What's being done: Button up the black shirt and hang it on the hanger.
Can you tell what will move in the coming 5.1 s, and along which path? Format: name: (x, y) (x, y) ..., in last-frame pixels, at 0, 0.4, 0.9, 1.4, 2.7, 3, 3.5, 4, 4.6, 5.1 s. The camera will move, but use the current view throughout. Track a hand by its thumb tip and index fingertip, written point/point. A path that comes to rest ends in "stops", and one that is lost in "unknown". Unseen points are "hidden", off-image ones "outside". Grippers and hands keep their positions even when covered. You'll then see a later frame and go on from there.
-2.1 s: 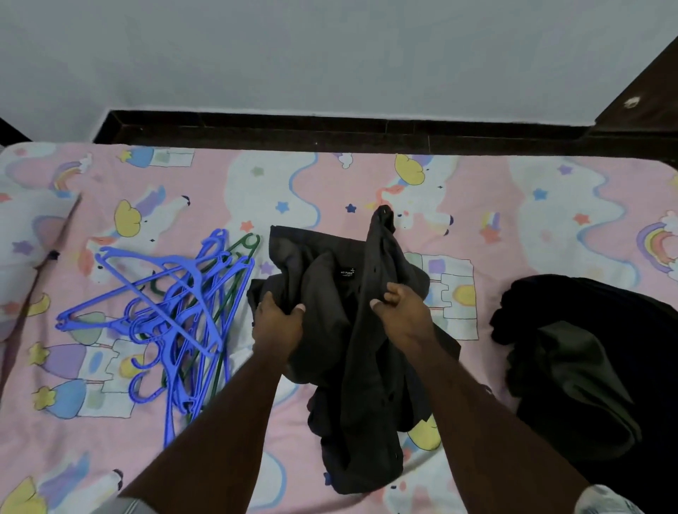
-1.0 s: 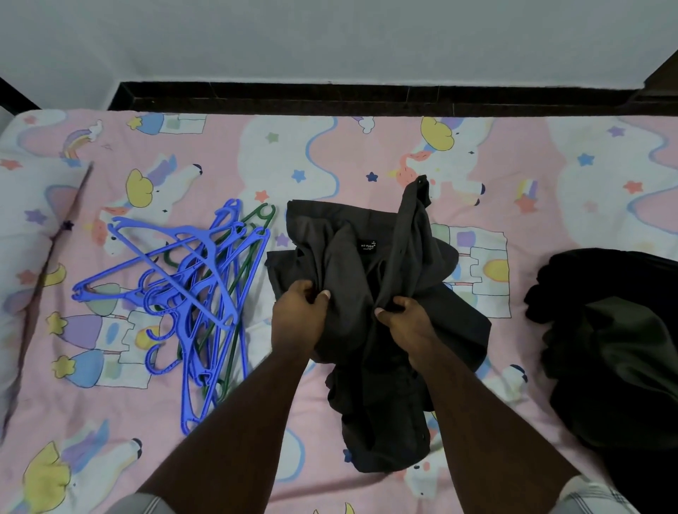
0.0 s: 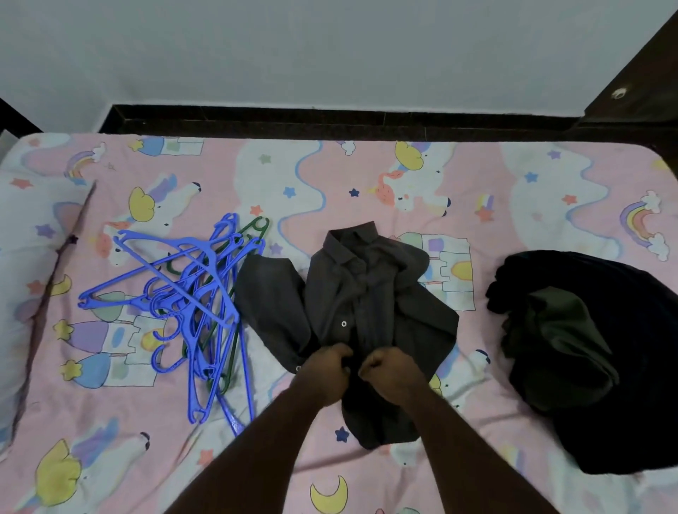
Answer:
black button-up shirt: (362, 326) (361, 327) (362, 325) (366, 324) (349, 308) (349, 308) (348, 320) (367, 314) (373, 320) (360, 318)
blue plastic hanger: (189, 265) (189, 265) (189, 265) (189, 265) (190, 258) (204, 236) (240, 235) (265, 241) (301, 234) (306, 242)
left hand: (342, 368)/(347, 352) (343, 309)/(349, 293) (344, 303)/(336, 284) (356, 301)/(350, 300) (214, 310)/(203, 303) (233, 273)/(235, 266) (311, 262)/(317, 263) (339, 261)/(346, 262) (367, 255)/(374, 256) (295, 212)/(292, 211)
right hand: (359, 371)/(360, 372) (365, 308)/(368, 299) (365, 309)/(378, 299) (374, 321)/(376, 337) (232, 300)/(230, 301) (281, 277)/(274, 282) (365, 279)/(375, 273) (393, 261)/(387, 256) (383, 239)/(380, 230) (388, 248)/(381, 239)

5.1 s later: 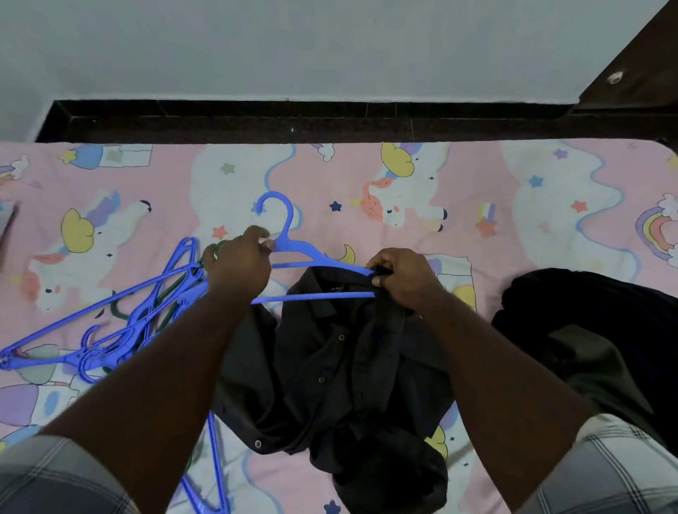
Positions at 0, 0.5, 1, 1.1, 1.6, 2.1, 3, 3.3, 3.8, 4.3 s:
black button-up shirt: (347, 376) (352, 380) (358, 384) (358, 384) (356, 381) (354, 380) (353, 375) (349, 374) (346, 382) (361, 373)
blue plastic hanger: (281, 270) (325, 279) (347, 278) (351, 276) (357, 282) (368, 281) (335, 264) (241, 248) (240, 279) (235, 280)
left hand: (262, 242)/(259, 239) (308, 243)/(314, 253) (328, 243)/(331, 253) (332, 240)/(337, 250) (348, 249)/(345, 257) (340, 252)/(345, 257) (271, 284)/(281, 279) (189, 294)/(183, 287) (207, 318)/(199, 308) (342, 326)/(344, 324)
right hand: (379, 281)/(370, 270) (357, 262)/(360, 239) (384, 261)/(383, 244) (386, 258)/(385, 241) (338, 289)/(339, 291) (328, 287)/(329, 290) (426, 288)/(427, 285) (417, 291)/(414, 286) (375, 312)/(382, 336) (376, 329)/(385, 321)

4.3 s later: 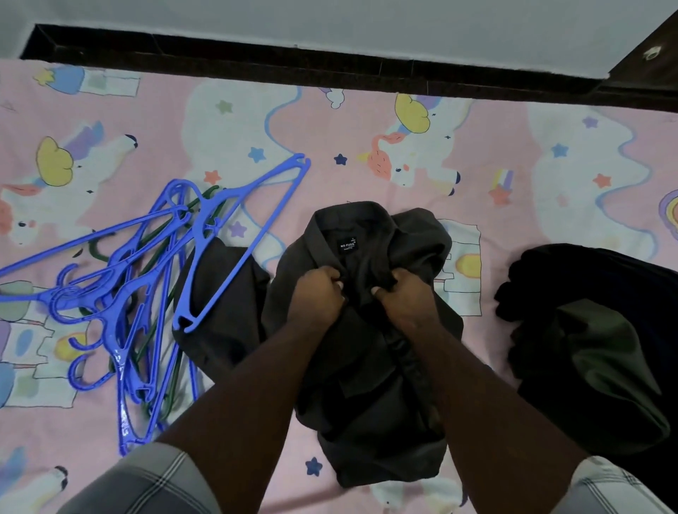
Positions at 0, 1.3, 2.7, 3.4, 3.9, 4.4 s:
black button-up shirt: (355, 334) (358, 333) (356, 339) (362, 336) (359, 343) (320, 378)
left hand: (338, 285)/(340, 283) (335, 311)/(338, 308) (341, 294)/(348, 283) (346, 264)/(342, 265) (327, 238)/(326, 245) (298, 239)/(308, 221)
right hand: (374, 290)/(384, 284) (387, 283)/(391, 285) (391, 235)/(395, 260) (398, 261)/(396, 268) (368, 257)/(372, 257) (326, 256)/(325, 261)

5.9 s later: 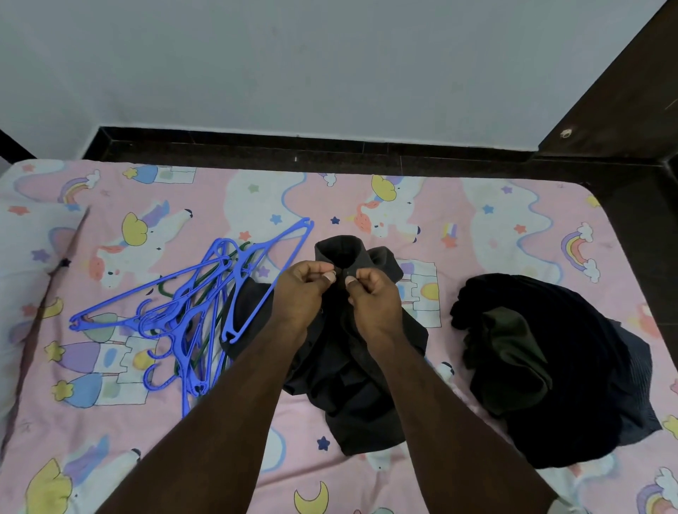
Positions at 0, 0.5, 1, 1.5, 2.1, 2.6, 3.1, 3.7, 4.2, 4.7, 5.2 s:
left hand: (331, 276)/(333, 269) (330, 265)/(332, 260) (327, 276)/(324, 265) (322, 283)/(319, 276) (325, 287)/(328, 280) (324, 286)/(325, 280) (318, 281)/(324, 282) (325, 281)/(327, 276) (330, 275)/(329, 269) (329, 310)/(324, 305) (325, 313)/(331, 306)
right hand: (349, 277)/(348, 279) (336, 283)/(343, 267) (338, 277)/(345, 268) (334, 291)/(339, 279) (335, 287)/(339, 277) (338, 287)/(339, 278) (329, 287)/(337, 276) (336, 284)/(341, 274) (334, 299)/(331, 300) (329, 315)/(327, 294) (336, 311)/(341, 301)

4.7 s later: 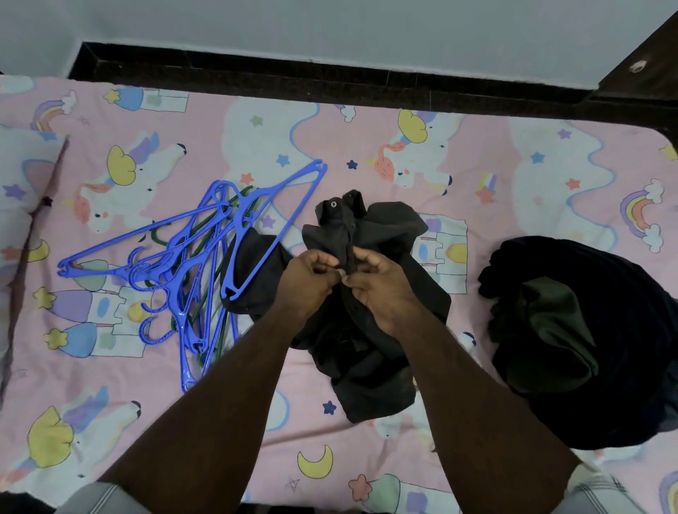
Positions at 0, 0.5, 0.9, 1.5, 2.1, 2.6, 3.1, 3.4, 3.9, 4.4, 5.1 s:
left hand: (342, 273)/(337, 267) (338, 277)/(345, 268) (336, 277)/(340, 273) (335, 270)/(332, 259) (317, 294)/(322, 281) (313, 308)/(313, 307) (313, 304)/(317, 295) (303, 297)/(314, 285) (311, 309)/(312, 299) (312, 296)/(316, 294) (317, 272)/(322, 262)
right hand: (342, 279)/(341, 254) (351, 275)/(357, 263) (349, 276)/(353, 264) (347, 275)/(356, 264) (346, 284)/(347, 275) (344, 323)/(350, 333) (323, 305)/(322, 297) (331, 298)/(332, 301) (329, 308)/(319, 302) (317, 306)/(320, 309) (322, 290)/(323, 284)

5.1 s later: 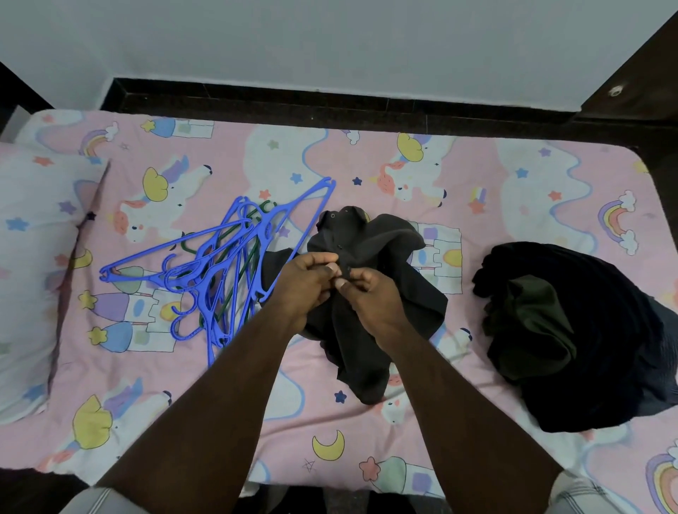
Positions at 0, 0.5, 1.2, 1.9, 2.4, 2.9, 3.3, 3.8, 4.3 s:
black button-up shirt: (360, 286) (354, 289) (351, 296) (361, 309) (371, 312) (374, 310) (372, 307) (366, 302) (369, 310)
left hand: (332, 266)/(336, 258) (327, 285)/(323, 283) (310, 314)/(317, 310) (338, 341)/(346, 331) (352, 331)/(358, 332) (351, 329)/(354, 329) (351, 324)/(350, 314) (330, 339)/(345, 327) (331, 343)/(331, 336)
right hand: (336, 281)/(337, 277) (350, 267)/(346, 261) (324, 323)/(327, 304) (349, 337)/(357, 323) (357, 335)/(362, 328) (355, 338)/(363, 322) (362, 329)/(367, 320) (367, 324)/(367, 313) (351, 368)/(367, 340)

